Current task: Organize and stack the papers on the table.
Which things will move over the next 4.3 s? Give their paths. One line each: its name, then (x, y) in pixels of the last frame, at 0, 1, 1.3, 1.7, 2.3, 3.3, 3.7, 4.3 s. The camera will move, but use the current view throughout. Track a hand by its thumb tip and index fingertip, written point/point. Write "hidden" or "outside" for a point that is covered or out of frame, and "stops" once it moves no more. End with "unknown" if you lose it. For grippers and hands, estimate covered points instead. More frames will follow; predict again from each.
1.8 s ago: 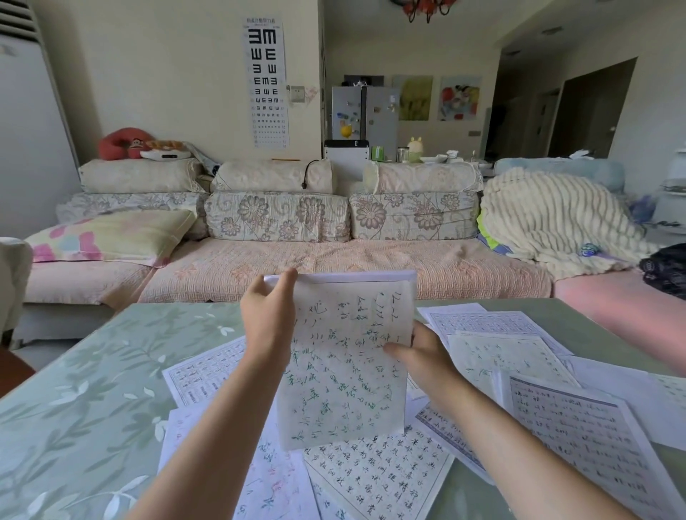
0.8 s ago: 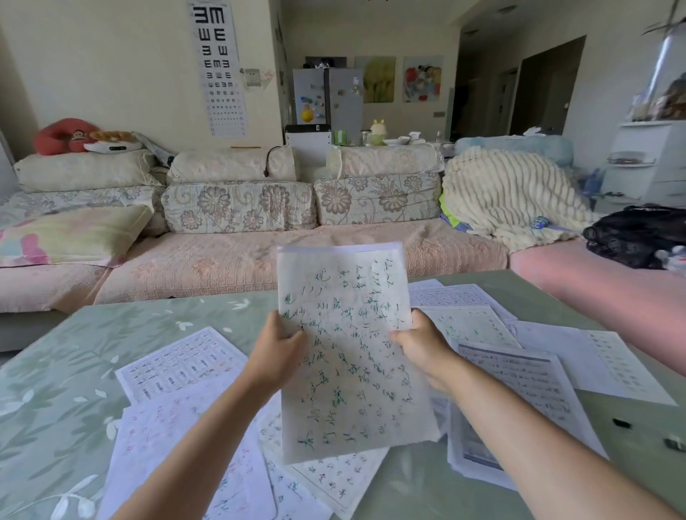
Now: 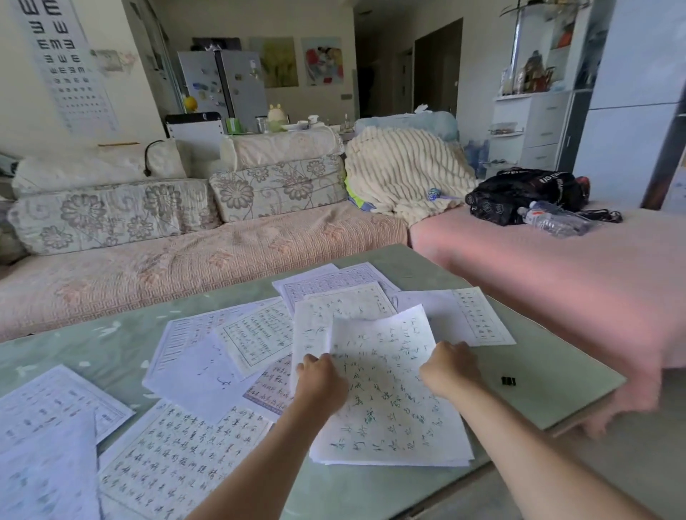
cream paper stack with green handwriting: (388, 388) (371, 360) stops
white sheet with pink and green writing: (43, 477) (43, 477) outside outside (27, 458) (88, 400) (255, 351) (280, 350)
mostly blank white sheet: (202, 377) (202, 377) (202, 377) (202, 377) (202, 377) (202, 377) (202, 377) (221, 396)
left hand: (331, 381)/(329, 363) (96, 459)/(92, 419) outside/(26, 470) outside/(10, 455) outside outside/(7, 415) (133, 373)/(148, 364) (232, 327)/(209, 321)
right hand: (436, 369)/(438, 366) (134, 450)/(138, 431) (70, 464)/(90, 442) (65, 461)/(80, 452) (62, 403)/(70, 402) (135, 374)/(141, 353) (285, 341)/(290, 330) (317, 331)/(317, 324)

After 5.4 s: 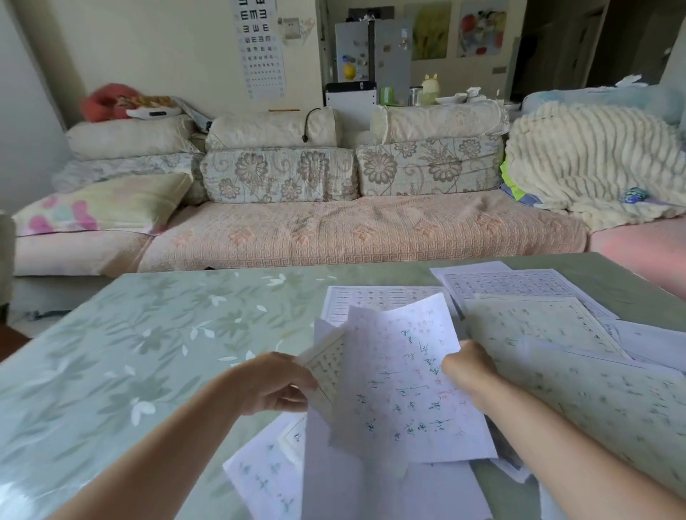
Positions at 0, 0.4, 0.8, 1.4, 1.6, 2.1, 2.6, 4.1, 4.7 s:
white sheet with pink and green writing: (407, 381) (390, 403) (363, 376) (388, 376) (370, 392) (350, 379) (346, 318) (639, 462) (629, 463)
mostly blank white sheet: (386, 482) (402, 514) (375, 509) (289, 428) (297, 487) hidden hidden hidden hidden
small cream calligraphy sheet: (325, 370) (298, 411) (275, 403) hidden hidden hidden hidden hidden hidden
left hand: (310, 388)/(317, 381) (326, 373)/(324, 393) (303, 376)/(303, 365) (265, 330)/(282, 343) (255, 308)/(298, 329) (303, 334)/(304, 322) (306, 291)/(285, 267) (545, 399)/(532, 385) (580, 410)/(555, 393)
right hand: (453, 367)/(447, 360) (430, 378)/(421, 362) (408, 342)/(412, 346) (425, 329)/(418, 324) (409, 333)/(401, 331) (390, 346)/(388, 329) (405, 312)/(401, 280) outside outside

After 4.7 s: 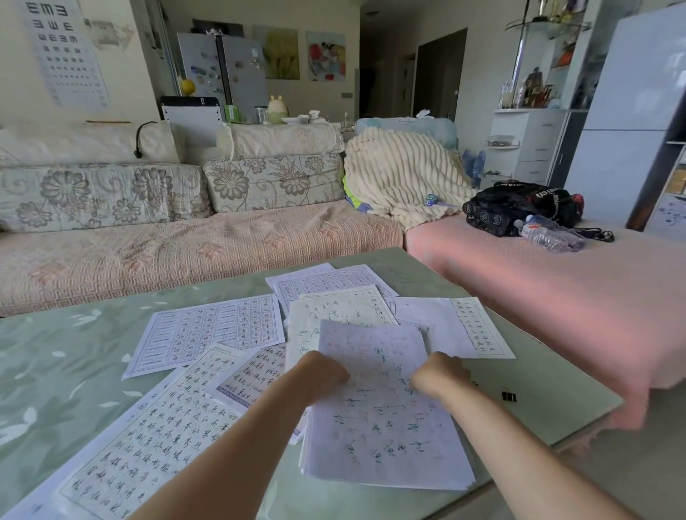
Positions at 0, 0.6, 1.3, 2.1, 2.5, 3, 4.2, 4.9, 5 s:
white sheet with pink and green writing: (381, 402) (318, 349) (223, 320) (112, 380) outside outside outside stops
cream bordered calligraphy sheet: (161, 440) (161, 440) (161, 440) (161, 440) (161, 440) (161, 440) (145, 462) (133, 373) (164, 361)
white sheet with green handwriting: (48, 488) (48, 488) (48, 488) (48, 488) (48, 488) (48, 488) outside (130, 491) (159, 468)
left hand: (345, 372)/(332, 364) (282, 337)/(274, 314) (170, 323)/(152, 300) (26, 397)/(34, 394) outside outside (123, 428)/(120, 417) (81, 402)/(90, 386) (109, 398)/(116, 384)
right hand: (423, 382)/(430, 375) (358, 330)/(364, 318) (273, 319)/(273, 293) (177, 348)/(170, 339) (41, 399)/(64, 387) outside/(35, 406) (144, 454)/(176, 378) (167, 377)/(222, 351) (200, 367)/(247, 344)

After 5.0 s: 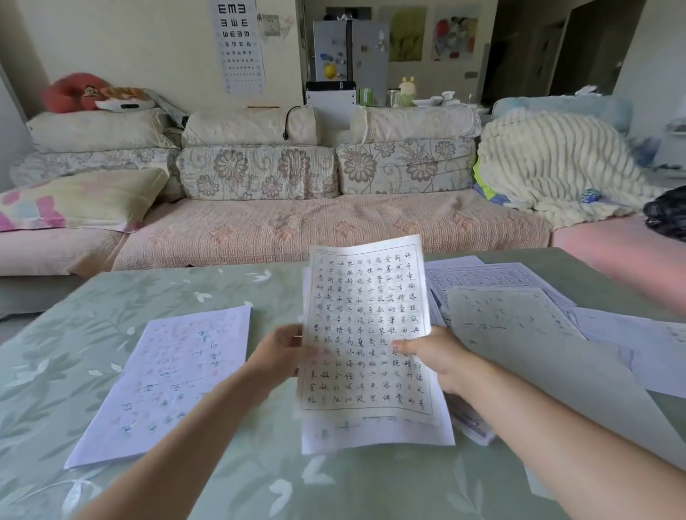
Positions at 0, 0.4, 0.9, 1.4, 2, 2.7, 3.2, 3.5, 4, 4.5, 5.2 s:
cream bordered calligraphy sheet: (364, 330) (436, 338) (434, 331) (398, 345) (354, 354) (334, 329) (415, 358) (554, 376) (587, 408) (531, 341) (521, 346)
white sheet with green handwriting: (375, 432) (428, 407) (425, 401) (389, 418) (357, 420) (342, 430) (441, 467) (622, 504) outside (575, 437) (537, 398)
white printed column worksheet: (397, 303) (341, 306) (329, 319) (330, 329) (408, 308) (335, 234) hidden hidden hidden hidden hidden
cream sheet with green handwriting: (502, 313) (502, 313) (502, 313) (502, 313) (502, 313) (502, 313) (502, 313) (502, 313) (502, 313) (504, 305) (507, 293)
left hand: (318, 354)/(323, 342) (360, 339)/(350, 309) (362, 343)/(350, 340) (314, 347)/(313, 332) (325, 347)/(313, 347) (297, 350)/(298, 338) (374, 352)/(375, 357) (478, 372)/(481, 369) (524, 383)/(503, 379) (472, 329)/(471, 319) (484, 332)/(470, 331)
right hand: (387, 342)/(419, 328) (455, 350)/(474, 342) (455, 342)/(478, 334) (430, 353)/(435, 344) (407, 356)/(412, 323) (381, 333)/(402, 316) (439, 351)/(452, 326) (589, 372)/(587, 357) (619, 400)/(626, 391) (573, 347)/(570, 330) (566, 348)/(575, 342)

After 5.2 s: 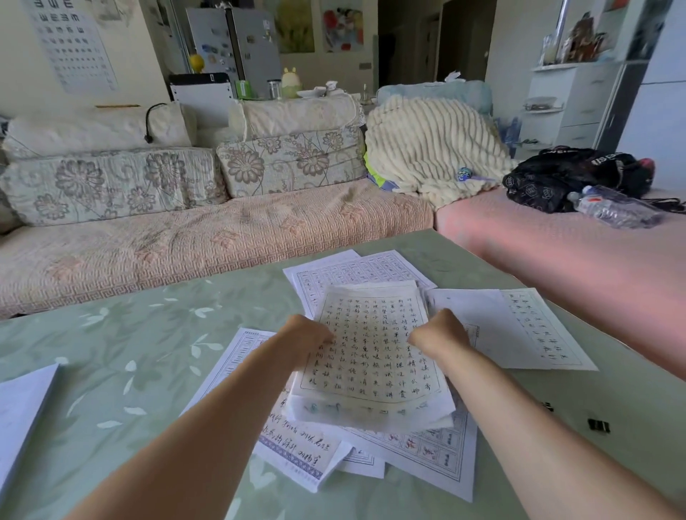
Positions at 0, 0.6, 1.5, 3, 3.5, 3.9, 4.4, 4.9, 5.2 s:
cream bordered calligraphy sheet: (370, 348) (330, 329) (260, 323) (6, 458) outside outside outside stops
white sheet with green handwriting: (364, 416) (329, 451) hidden hidden hidden hidden hidden hidden hidden
purple-bordered handwriting sheet: (300, 442) (300, 442) (300, 442) (300, 442) (300, 442) (300, 442) (300, 442) (269, 405) (293, 412)
white bordered worksheet: (234, 359) (234, 359) (234, 359) (234, 359) (234, 359) (234, 359) (234, 359) (231, 366) (250, 358)
grid worksheet with red characters: (429, 445) (429, 445) (429, 445) (429, 445) (429, 445) (429, 445) (429, 445) (387, 393) (369, 397)
left hand: (334, 341)/(324, 341) (287, 344)/(278, 333) (174, 328)/(160, 316) outside outside outside outside (268, 394)/(252, 360) (286, 373)/(264, 350)
right hand: (415, 339)/(427, 330) (370, 330)/(378, 309) (295, 323)/(287, 296) outside/(8, 416) outside outside (83, 456)/(106, 412) (329, 382)/(360, 354) (332, 382)/(340, 344)

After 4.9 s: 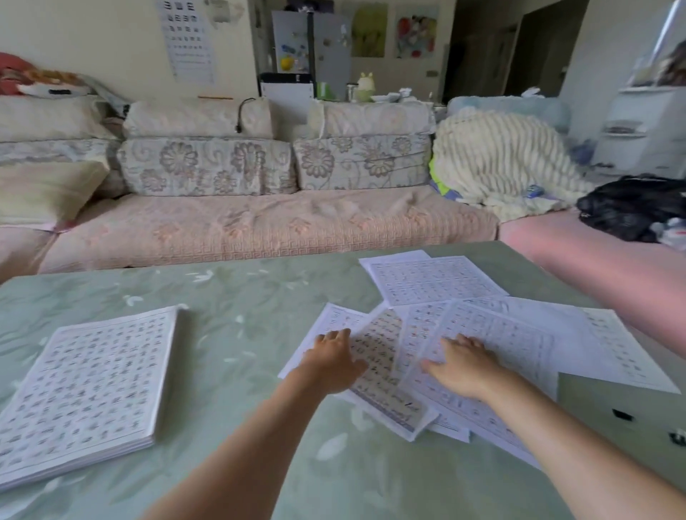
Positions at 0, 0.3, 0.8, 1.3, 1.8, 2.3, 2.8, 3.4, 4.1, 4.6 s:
purple-bordered handwriting sheet: (377, 365) (387, 377) (338, 390) (345, 298) (378, 270) (517, 291) (458, 406) (484, 300) hidden hidden
white bordered worksheet: (327, 332) (340, 329) (341, 325) hidden hidden hidden hidden hidden hidden hidden
grid worksheet with red characters: (488, 370) (459, 375) (402, 388) (293, 351) (330, 346) (446, 332) (436, 332) (414, 333) (414, 339) (407, 338)
white grid worksheet: (434, 279) (434, 279) (434, 279) (434, 279) (434, 279) (434, 279) (376, 288) (355, 294) hidden hidden
large-character grid worksheet: (418, 327) (418, 327) (418, 327) (422, 353) (474, 346) (474, 346) (474, 346) (408, 377) (376, 399) (384, 406)
left hand: (365, 359)/(348, 329) (379, 345)/(356, 324) (360, 368)/(361, 359) (236, 354)/(251, 334) (278, 348)/(281, 340) (371, 316)/(368, 305) (387, 313)/(368, 286) (374, 317)/(355, 297) (378, 314)/(374, 313) (383, 318)/(354, 313)
right hand: (418, 358)/(441, 341) (421, 359)/(425, 329) (405, 355)/(390, 331) (382, 367)/(394, 336) (358, 314)/(358, 316) (481, 342)/(492, 339) (477, 339)/(479, 332) (475, 341)/(463, 336) (466, 332)/(468, 327) (440, 336)/(455, 315)

